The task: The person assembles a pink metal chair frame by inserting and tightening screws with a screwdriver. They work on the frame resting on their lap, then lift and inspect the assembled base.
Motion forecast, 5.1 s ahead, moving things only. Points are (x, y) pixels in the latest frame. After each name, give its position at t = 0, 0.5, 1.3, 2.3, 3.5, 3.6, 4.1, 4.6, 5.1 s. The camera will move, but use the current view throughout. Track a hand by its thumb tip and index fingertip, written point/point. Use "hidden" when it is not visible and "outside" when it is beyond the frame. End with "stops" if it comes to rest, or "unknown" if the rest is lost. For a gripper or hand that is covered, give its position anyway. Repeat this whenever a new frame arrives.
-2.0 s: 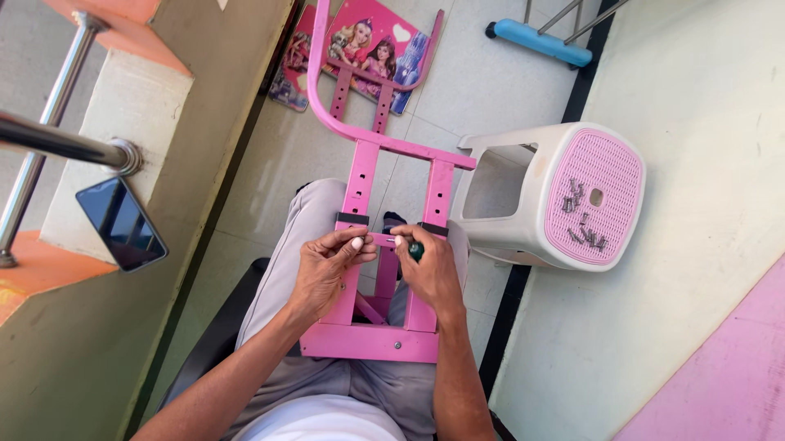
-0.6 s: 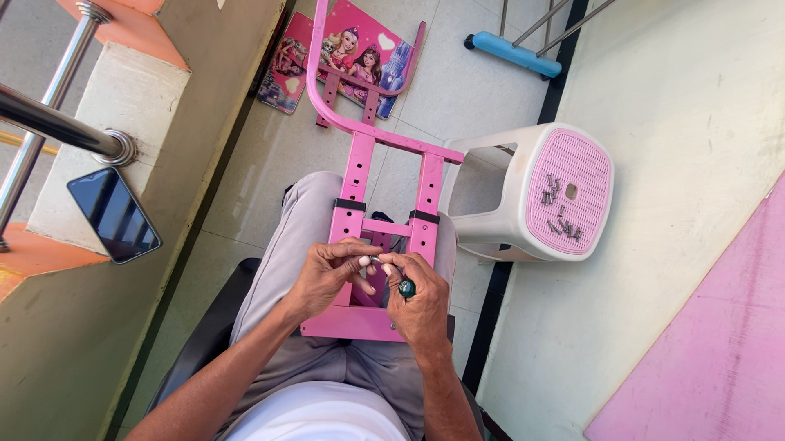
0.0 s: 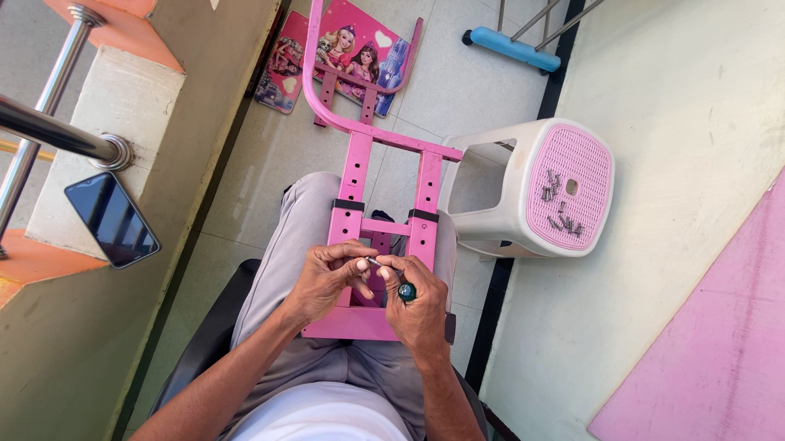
green-handled screwdriver: (407, 293) (407, 297) (429, 316) (424, 319) (419, 322) (424, 319) (424, 317) (422, 317) (430, 312)
small metal bolt: (373, 262) (373, 266) (388, 281) (389, 284) (389, 287) (389, 287) (391, 286) (387, 287) (390, 281)
left hand: (363, 264)/(375, 256) (362, 267)/(374, 259) (375, 277)/(386, 269) (380, 285)/(392, 274) (380, 289)/(392, 277) (382, 292)/(394, 280) (381, 289)/(394, 279) (380, 287)/(393, 276) (380, 282)/(393, 270)
right hand: (377, 268)/(379, 258) (377, 273)/(379, 265) (395, 290)/(393, 277) (398, 291)/(388, 288) (392, 298)/(393, 288) (398, 292)/(389, 283) (402, 291)/(392, 281) (399, 293)/(387, 289) (400, 287)/(395, 280)

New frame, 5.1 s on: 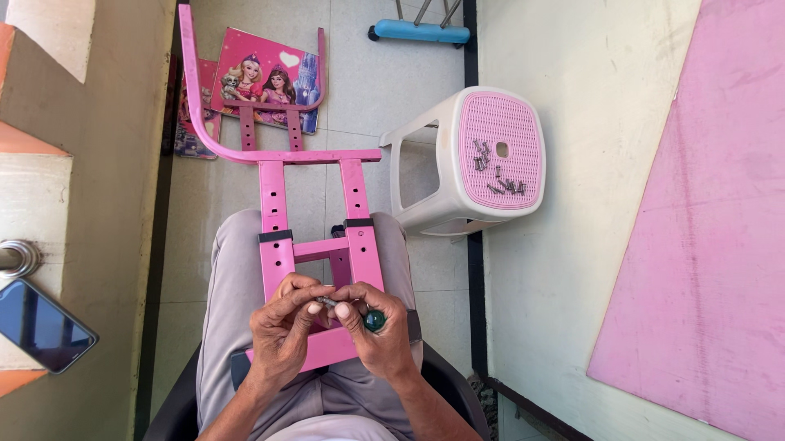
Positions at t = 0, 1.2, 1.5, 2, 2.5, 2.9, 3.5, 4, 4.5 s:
green-handled screwdriver: (374, 320) (482, 150) (483, 147) (523, 176) (546, 161) (537, 150) (525, 156) (522, 162) (522, 162)
left hand: (319, 304)/(329, 289) (290, 290)/(299, 276) (295, 289)/(305, 277) (281, 285)/(290, 272) (266, 249)/(239, 230) (281, 219)/(251, 214) (283, 217)/(257, 216) (281, 215)/(266, 213) (289, 244)/(282, 230)
right hand: (335, 305)/(333, 299) (478, 151)/(482, 151) (475, 147)/(487, 144) (583, 157)/(552, 162) (604, 172)/(584, 158) (569, 151)/(560, 158) (549, 157)/(547, 163) (364, 194)/(373, 187) (364, 186)/(358, 192)

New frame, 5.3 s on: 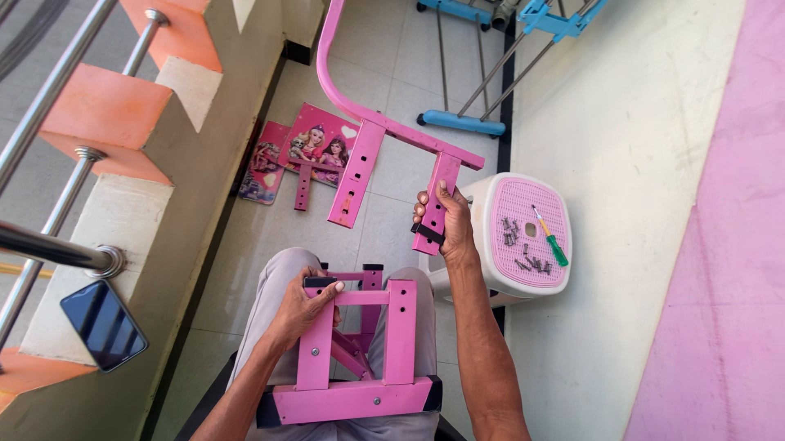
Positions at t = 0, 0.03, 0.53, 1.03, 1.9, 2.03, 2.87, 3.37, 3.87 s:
curved pink seat support with two prongs: (384, 124) (386, 123) (379, 158) (352, 171) (326, 161) (313, 143) (301, 158) (312, 166) (316, 169)
black plastic tube collar: (428, 233) (430, 233) (422, 272) (408, 281) (401, 273) (402, 285) (406, 273) (404, 277) (402, 279)
left hand: (342, 283)/(327, 278) (342, 282)/(327, 277) (333, 281)/(326, 278) (303, 249)/(324, 261) (320, 221)/(324, 225) (315, 207)/(316, 216) (311, 220)/(315, 227) (322, 227)/(324, 234) (325, 226)/(326, 234)
right hand: (442, 182)/(434, 187) (445, 182)/(437, 187) (437, 218)/(427, 227) (417, 225)/(410, 232) (401, 263)/(393, 261) (406, 274)/(398, 272) (409, 269)/(397, 272) (403, 277)/(395, 277) (409, 281)/(394, 274)

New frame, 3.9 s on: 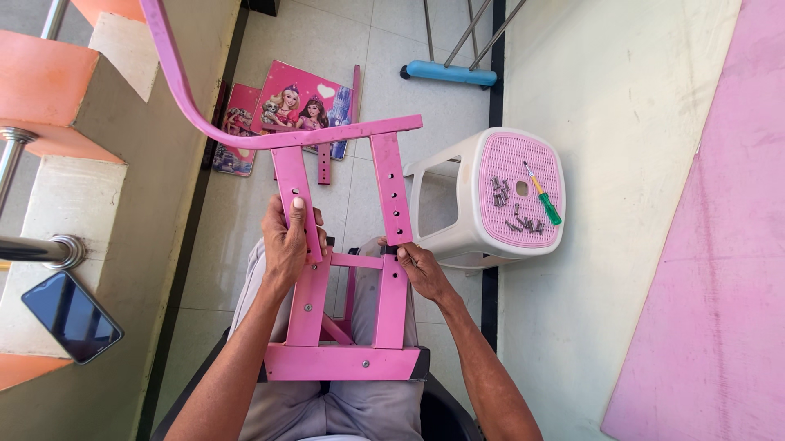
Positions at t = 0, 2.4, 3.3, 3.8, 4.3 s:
pink metal chair base frame: (351, 312) (329, 226) (357, 242) (339, 278) (333, 267)
curved pink seat support with two prongs: (297, 138) (342, 149) stops
black plastic tube collar: (391, 250) (360, 214) hidden hidden hidden
left hand: (298, 198)/(303, 207) (317, 238)/(286, 220) (260, 329)/(238, 276) (257, 231)/(238, 206) (209, 218)/(219, 165)
right hand: (398, 252)/(382, 245) (366, 193)/(367, 192) (467, 203)/(459, 179) (434, 292)/(441, 282) (430, 307)/(440, 295)

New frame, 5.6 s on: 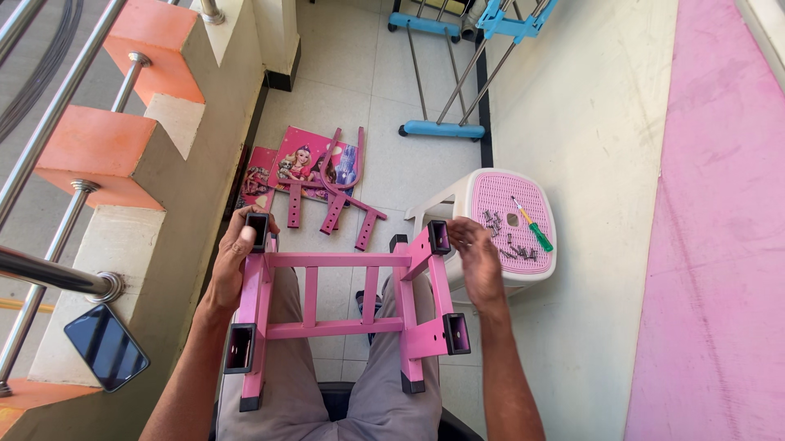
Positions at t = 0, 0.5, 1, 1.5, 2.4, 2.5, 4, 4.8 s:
left hand: (256, 229)/(268, 216) (261, 221)/(273, 230) (270, 224)/(276, 230) (273, 216)/(281, 230) (259, 219)/(280, 232) (244, 224)/(280, 225) (273, 249)/(283, 215) (275, 250)/(283, 219)
right hand: (484, 234)/(453, 224) (438, 222)/(425, 230) (440, 228)/(430, 234) (444, 223)/(425, 233) (447, 229)/(430, 227) (442, 245)/(431, 219) (435, 255)/(439, 220) (451, 175)/(451, 136)

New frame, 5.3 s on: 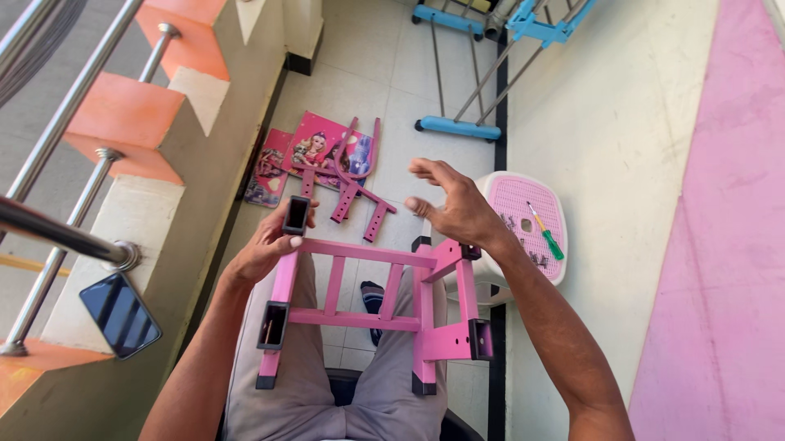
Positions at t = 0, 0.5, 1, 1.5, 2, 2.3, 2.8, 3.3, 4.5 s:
pink metal chair base frame: (362, 290) (329, 310) (323, 309) (329, 308) (341, 303) (342, 301) (321, 305) (329, 308) (328, 308)
left hand: (298, 245)/(314, 207) (289, 253)/(309, 204) (288, 250)/(308, 203) (291, 248)/(310, 206) (311, 256)/(311, 225) (303, 257)/(300, 217) (261, 325)/(267, 295) (301, 342)/(286, 308) (310, 352)/(284, 308)
right hand: (405, 205)/(409, 168) (280, 255)/(282, 206) (283, 250)/(282, 201) (287, 250)/(291, 201) (221, 193)/(224, 171) (225, 201)/(231, 166) (265, 388)/(262, 299) (267, 371)/(261, 308) (266, 384)/(253, 320)

